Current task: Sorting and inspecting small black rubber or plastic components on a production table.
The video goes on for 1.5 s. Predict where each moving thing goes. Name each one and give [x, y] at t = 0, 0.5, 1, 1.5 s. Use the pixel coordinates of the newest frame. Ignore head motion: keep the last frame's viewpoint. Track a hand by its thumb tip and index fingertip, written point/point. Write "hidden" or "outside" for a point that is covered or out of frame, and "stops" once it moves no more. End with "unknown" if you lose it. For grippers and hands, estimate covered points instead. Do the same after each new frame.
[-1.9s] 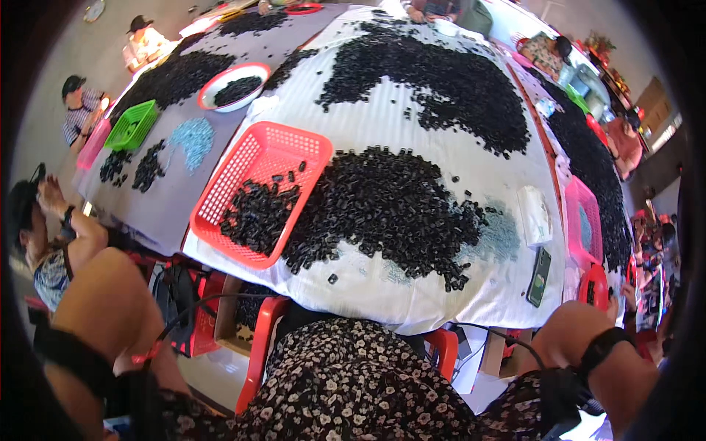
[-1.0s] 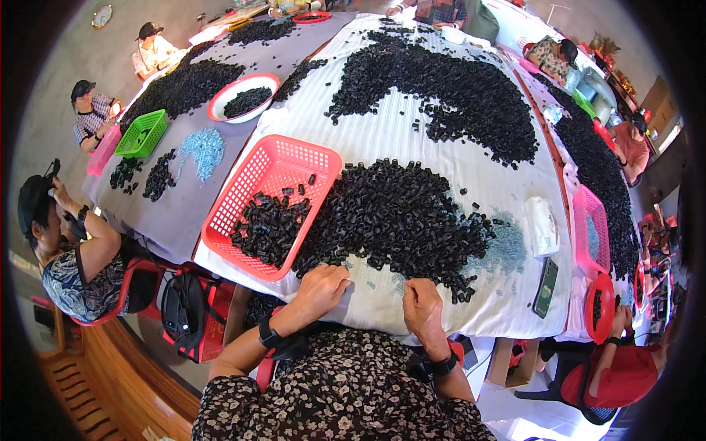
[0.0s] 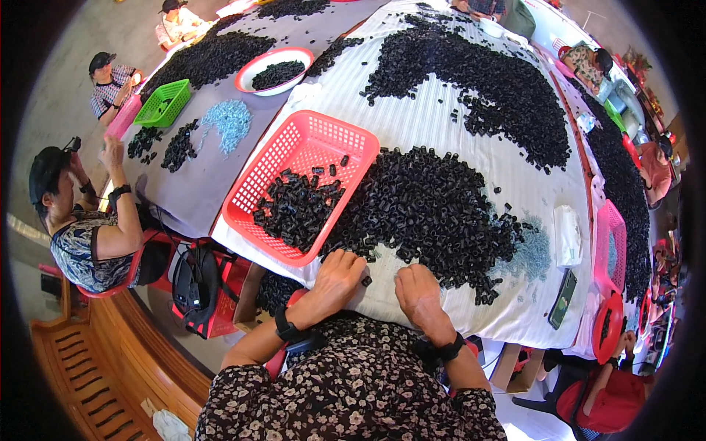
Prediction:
left hand: [356, 273]/[363, 264] [368, 264]/[374, 254] [368, 259]/[371, 249] [399, 269]/[402, 264]
right hand: [403, 281]/[403, 277] [418, 277]/[418, 265] [419, 269]/[418, 260] [413, 273]/[413, 265]

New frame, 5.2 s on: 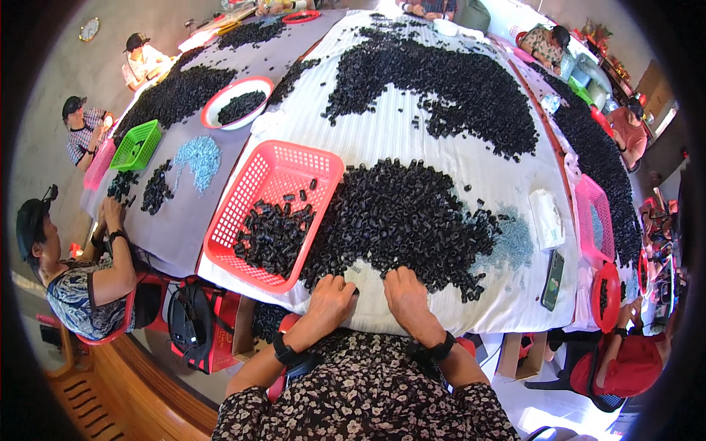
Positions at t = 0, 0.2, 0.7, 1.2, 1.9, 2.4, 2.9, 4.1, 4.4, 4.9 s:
small black plastic cap: [356, 292] [356, 292] [361, 290] [359, 283] [361, 280] [361, 280] hidden hidden [364, 276] [377, 295]
left hand: [352, 298]/[351, 291] [353, 297]/[350, 292] [357, 296]/[355, 290] [351, 288]/[353, 281] [356, 274]/[359, 268] [361, 259]/[361, 256] [369, 267]/[371, 262] [357, 289]/[359, 280] [362, 283]/[362, 276] [372, 297]/[377, 292]
right hand: [392, 283]/[394, 284] [391, 283]/[394, 286] [398, 286]/[395, 278] [397, 283]/[396, 275] [389, 291]/[392, 290] [396, 289]/[399, 287] [397, 288]/[398, 286] [382, 298]/[382, 293] [395, 289]/[393, 278] [394, 297]/[394, 289]

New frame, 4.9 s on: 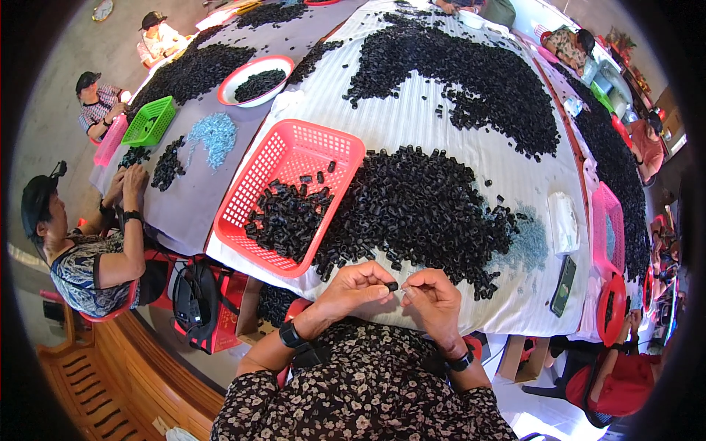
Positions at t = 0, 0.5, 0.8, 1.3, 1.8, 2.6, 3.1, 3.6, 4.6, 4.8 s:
small black plastic cap: [392, 287] [385, 282] [390, 286] [388, 305] [387, 317] [376, 301] stops
left hand: [387, 288]/[392, 283] [388, 288]/[386, 280] [388, 293]/[387, 283] [385, 307]/[385, 305] [385, 318]/[387, 316] [372, 300]/[374, 298] stops
right hand: [409, 290]/[409, 282] [406, 290]/[409, 285] [405, 291]/[408, 288] [398, 305]/[399, 302] [390, 320]/[395, 317] [390, 271]/[395, 268] [388, 258]/[389, 254] [399, 257]/[402, 256] [419, 272]/[419, 266] [399, 273]/[397, 259]

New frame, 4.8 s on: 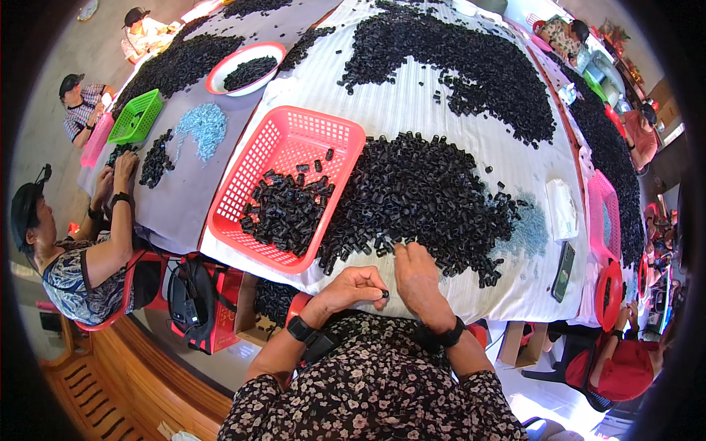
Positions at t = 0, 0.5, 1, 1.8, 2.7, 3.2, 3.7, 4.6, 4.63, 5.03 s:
small black plastic cap: [385, 294] [385, 295] [386, 293] [385, 293] [385, 289] [391, 276] [397, 281] hidden hidden hidden
left hand: [380, 292]/[383, 291] [381, 293]/[382, 293] [381, 292]/[383, 291] [381, 292]/[383, 291] [381, 287]/[383, 288] [387, 277]/[391, 272] [393, 282]/[396, 278] [392, 283]/[390, 285] [392, 283]/[389, 285] [387, 274]/[383, 281]
right hand: [402, 263]/[400, 248] [438, 259]/[434, 248] [425, 259]/[419, 247] [428, 255]/[422, 241] [406, 255]/[407, 252] [408, 271]/[402, 264] [406, 280]/[405, 271] [398, 290]/[398, 284] [397, 291]/[397, 285] [385, 285]/[388, 275]

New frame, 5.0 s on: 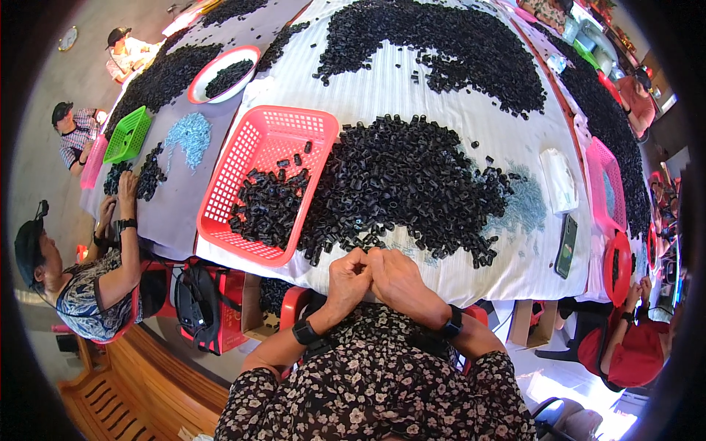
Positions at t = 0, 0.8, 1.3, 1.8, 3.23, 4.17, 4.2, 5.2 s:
left hand: [375, 261]/[372, 268] [375, 255]/[371, 260] [377, 260]/[378, 262] [377, 261]/[379, 261] [381, 260]/[374, 265] [360, 267]/[360, 243] [359, 267]/[357, 244] [352, 263]/[348, 257]
right hand: [374, 273]/[375, 262] [376, 266]/[380, 258] [389, 259]/[387, 255] [391, 260]/[389, 255] [375, 270]/[377, 263] [418, 242]/[419, 240] [418, 241]/[419, 239] [411, 251]/[418, 248]

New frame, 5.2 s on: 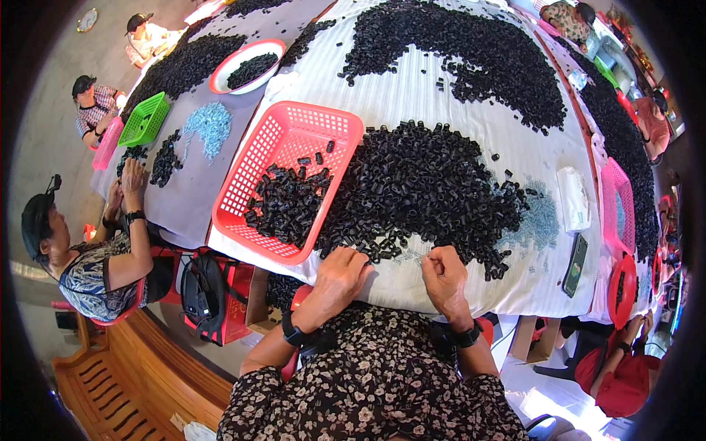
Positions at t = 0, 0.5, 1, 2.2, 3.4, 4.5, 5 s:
small black plastic cap: hidden [375, 258] [383, 272] [391, 289] [392, 303] [389, 303] [380, 284]
left hand: [367, 267]/[364, 261] [370, 261]/[372, 254] [379, 273]/[382, 268] [389, 294]/[390, 287] [388, 301]/[390, 301] [383, 299]/[387, 299] [375, 282]/[381, 282]
right hand: [426, 259]/[432, 257] [420, 263]/[425, 258] [397, 275]/[398, 269] [400, 290]/[402, 287] [398, 305]/[399, 300] [394, 302]/[398, 303] [411, 252]/[410, 248]

